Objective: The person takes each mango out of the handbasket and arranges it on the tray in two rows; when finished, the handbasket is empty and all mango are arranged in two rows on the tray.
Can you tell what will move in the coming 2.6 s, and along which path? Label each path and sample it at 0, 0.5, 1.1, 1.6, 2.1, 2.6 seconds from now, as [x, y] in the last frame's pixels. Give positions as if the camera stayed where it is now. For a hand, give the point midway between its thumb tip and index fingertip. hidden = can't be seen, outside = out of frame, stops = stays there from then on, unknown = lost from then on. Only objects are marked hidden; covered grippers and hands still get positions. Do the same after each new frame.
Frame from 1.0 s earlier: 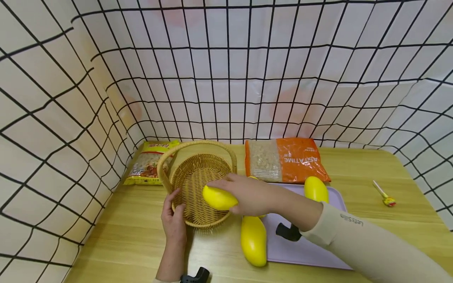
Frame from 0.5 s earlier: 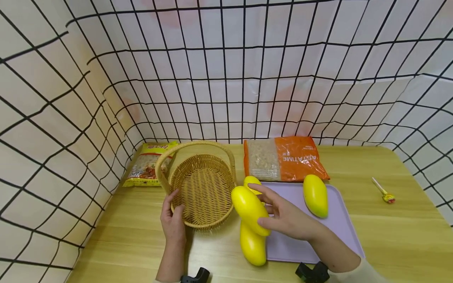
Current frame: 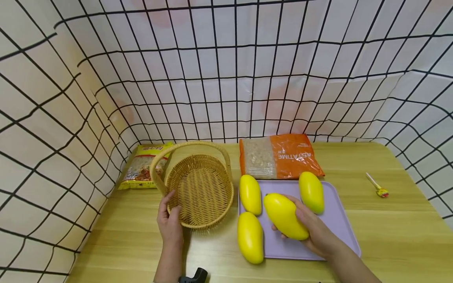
yellow mango: [285, 216] [304, 222] [319, 236] stops
right hand: [287, 202] [303, 211] [318, 223] [321, 222] [320, 221] [324, 219]

